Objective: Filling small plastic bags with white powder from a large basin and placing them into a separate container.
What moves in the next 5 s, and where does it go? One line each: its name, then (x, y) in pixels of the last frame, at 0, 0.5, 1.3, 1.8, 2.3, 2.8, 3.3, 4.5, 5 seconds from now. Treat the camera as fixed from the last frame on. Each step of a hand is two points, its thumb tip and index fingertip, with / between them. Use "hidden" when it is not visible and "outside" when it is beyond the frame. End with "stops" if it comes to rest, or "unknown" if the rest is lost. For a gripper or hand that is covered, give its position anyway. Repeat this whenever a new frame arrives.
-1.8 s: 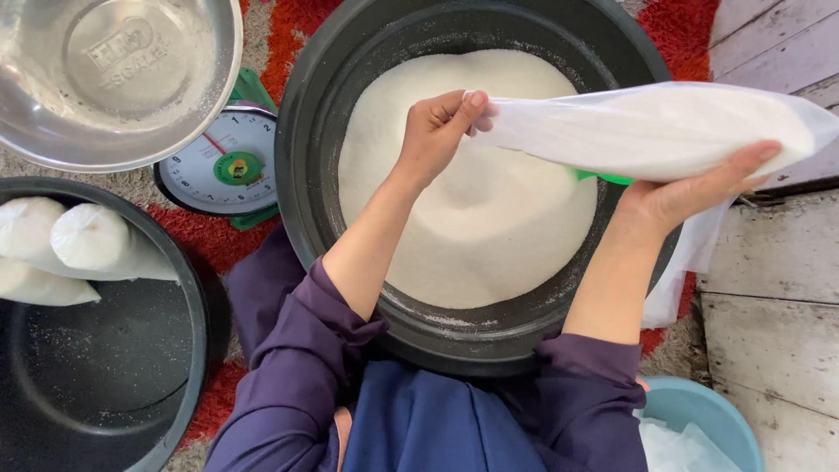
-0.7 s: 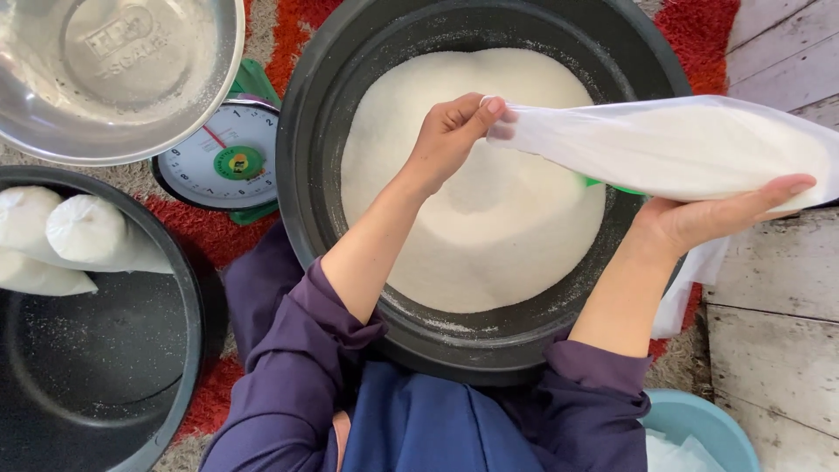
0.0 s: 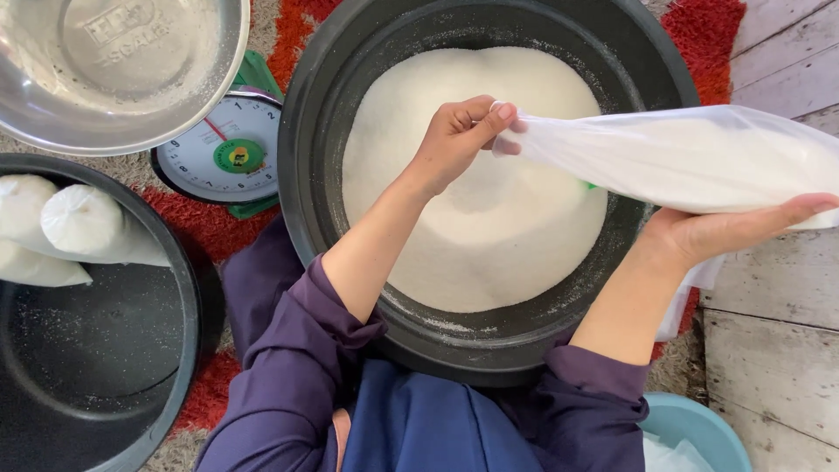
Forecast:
long clear plastic bag: (682, 159) (682, 160) (671, 165) (672, 170) (673, 176) (672, 182) (671, 183) (663, 157) (651, 162)
left hand: (508, 113)/(522, 129) (506, 111)/(518, 129) (500, 107)/(511, 128) (500, 108)/(512, 127) (501, 108)/(512, 126) (500, 109)/(511, 128) (497, 108)/(509, 128) (479, 103)/(493, 125) (489, 112)/(493, 118)
right hand: (812, 217)/(827, 166) (815, 224)/(828, 168) (816, 213)/(838, 178) (819, 223)/outside (827, 226)/outside (830, 231)/outside (828, 234)/outside (834, 269)/outside (761, 211)/(805, 213)

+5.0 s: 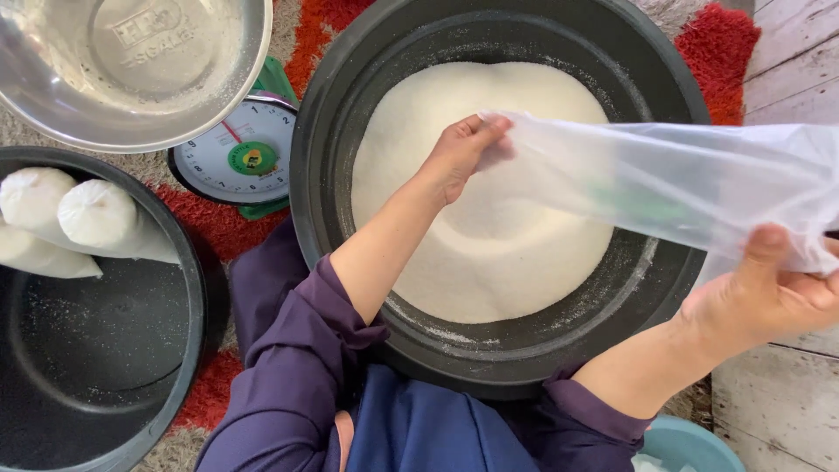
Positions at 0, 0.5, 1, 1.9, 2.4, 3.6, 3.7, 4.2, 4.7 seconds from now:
long clear plastic bag: (662, 180) (645, 155) (656, 163) (633, 209) (647, 178) (666, 147) (654, 166) (663, 156) (650, 151)
left hand: (504, 125)/(507, 131) (496, 113)/(502, 115) (497, 114)/(506, 138) (506, 123)/(513, 125) (509, 141)/(513, 114) (511, 131)/(498, 49) (503, 125)/(516, 109) (499, 131)/(511, 100) (485, 109)/(494, 91)
right hand: (770, 230)/(812, 234) (770, 218)/(765, 220) (810, 237)/(834, 207) (798, 232)/(820, 217) (759, 207)/(814, 191) (766, 213)/(835, 192) (757, 218)/(830, 183) (775, 216)/(806, 195) (751, 215)/(754, 205)

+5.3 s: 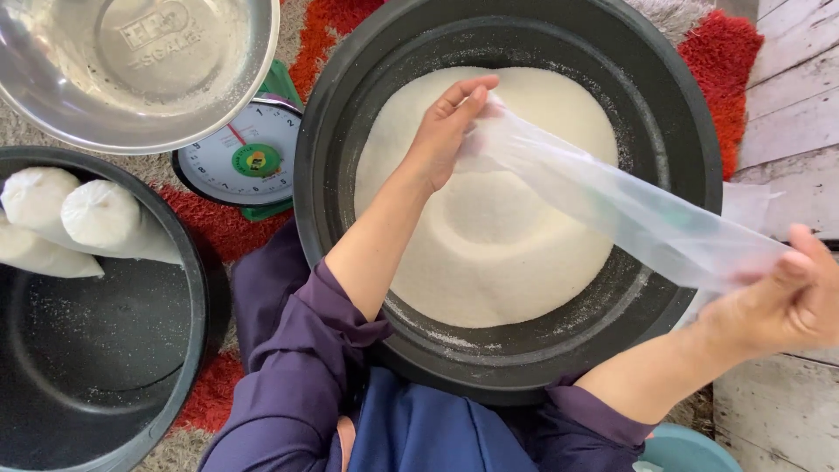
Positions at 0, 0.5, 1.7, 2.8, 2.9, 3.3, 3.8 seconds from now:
long clear plastic bag: (623, 210) (633, 195) (641, 210) (650, 187) (662, 210) (663, 183) (661, 206)
left hand: (484, 93)/(495, 83) (474, 92)/(495, 84) (478, 87)/(491, 103) (477, 99)/(503, 91) (499, 128)/(509, 88) (491, 111)/(487, 78) (485, 106)/(485, 80)
right hand: (803, 262)/(790, 240) (796, 245)/(823, 234) (813, 235)/(788, 244) (779, 250)/(823, 232) (784, 247)/(821, 234) (838, 260)/(809, 259) (810, 302)/(797, 301)

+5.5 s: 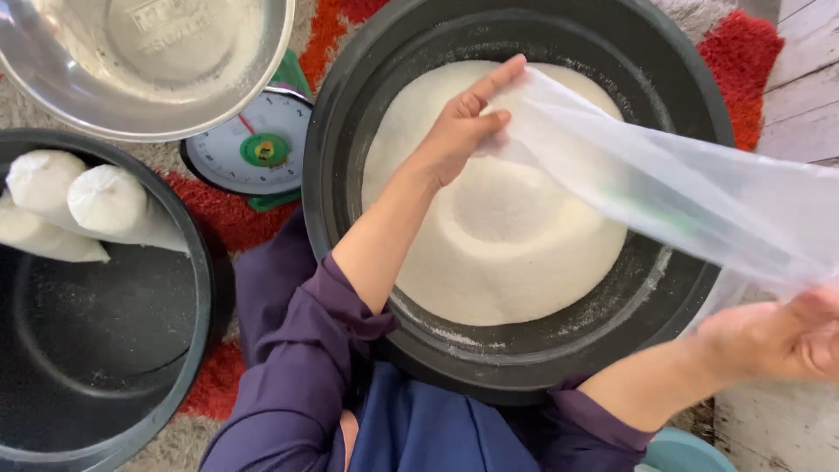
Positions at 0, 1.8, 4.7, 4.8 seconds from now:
long clear plastic bag: (675, 190) (680, 173) (683, 195) (686, 189)
left hand: (507, 121)/(516, 62) (510, 138)/(536, 79) (507, 117)/(514, 52) (505, 116)/(513, 54)
right hand: (827, 305)/(811, 298) outside outside outside

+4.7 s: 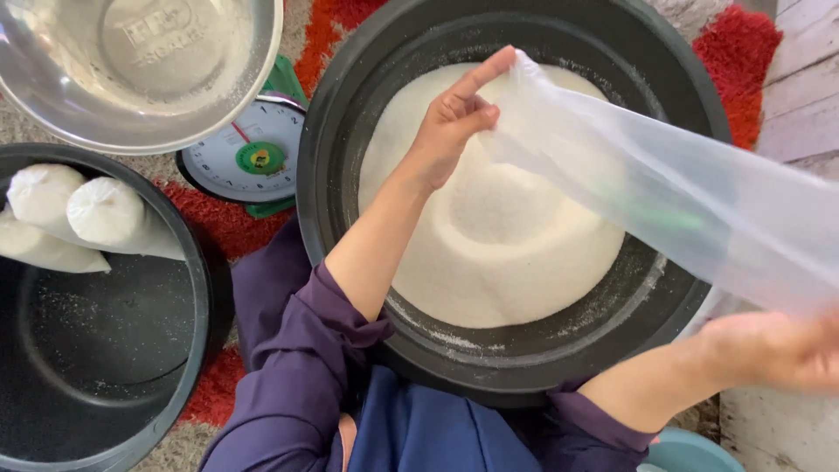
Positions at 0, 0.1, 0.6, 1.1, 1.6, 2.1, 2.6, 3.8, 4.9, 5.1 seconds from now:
long clear plastic bag: (675, 194) (678, 189) (674, 192) (678, 199) (656, 166) (634, 196) (636, 195) outside (736, 266) (736, 266)
left hand: (499, 122)/(504, 58) (497, 121)/(503, 59) (504, 118)/(505, 59) (515, 127)/(525, 107) (496, 102)/(500, 85) (493, 102)/(508, 83) (481, 91)/(493, 70) (492, 97)/(511, 121) (502, 120)/(513, 125) (506, 146)/(498, 94)
right hand: outside outside outside outside (767, 258)/(825, 217) (797, 265)/(788, 236) (787, 239)/(760, 230) (800, 370)/(788, 357) (602, 181)/(593, 179) (546, 182)/(578, 135)

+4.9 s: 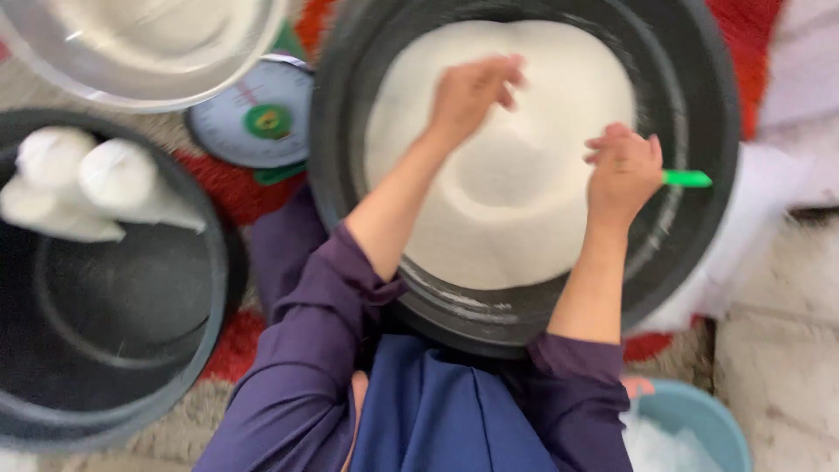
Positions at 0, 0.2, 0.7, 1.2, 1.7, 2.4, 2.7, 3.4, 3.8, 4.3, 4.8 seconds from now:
tied plastic bag of white powder: (55, 214) (55, 214) (55, 214) (55, 222) (54, 233) (413, 142) (521, 134) (522, 139) (523, 145) (523, 152) (525, 154)
left hand: (509, 71)/(521, 78) (514, 100)/(506, 42) (67, 183)/outside (68, 221)/outside (66, 230)/(3, 227) (420, 185)/(428, 138) (498, 155)/(541, 125) (523, 177)/(536, 122) (526, 159)/(536, 131) (526, 151)/(532, 145) (511, 153)/(547, 127)
right hand: (612, 137)/(602, 135) (553, 142)/(588, 88) (552, 146)/(583, 101) (561, 158)/(593, 108) (576, 156)/(600, 117) (591, 145)/(606, 116) (595, 142)/(607, 114) (540, 144)/(545, 134) (551, 131)/(551, 140) (548, 147)/(545, 146) (538, 158)/(537, 154)

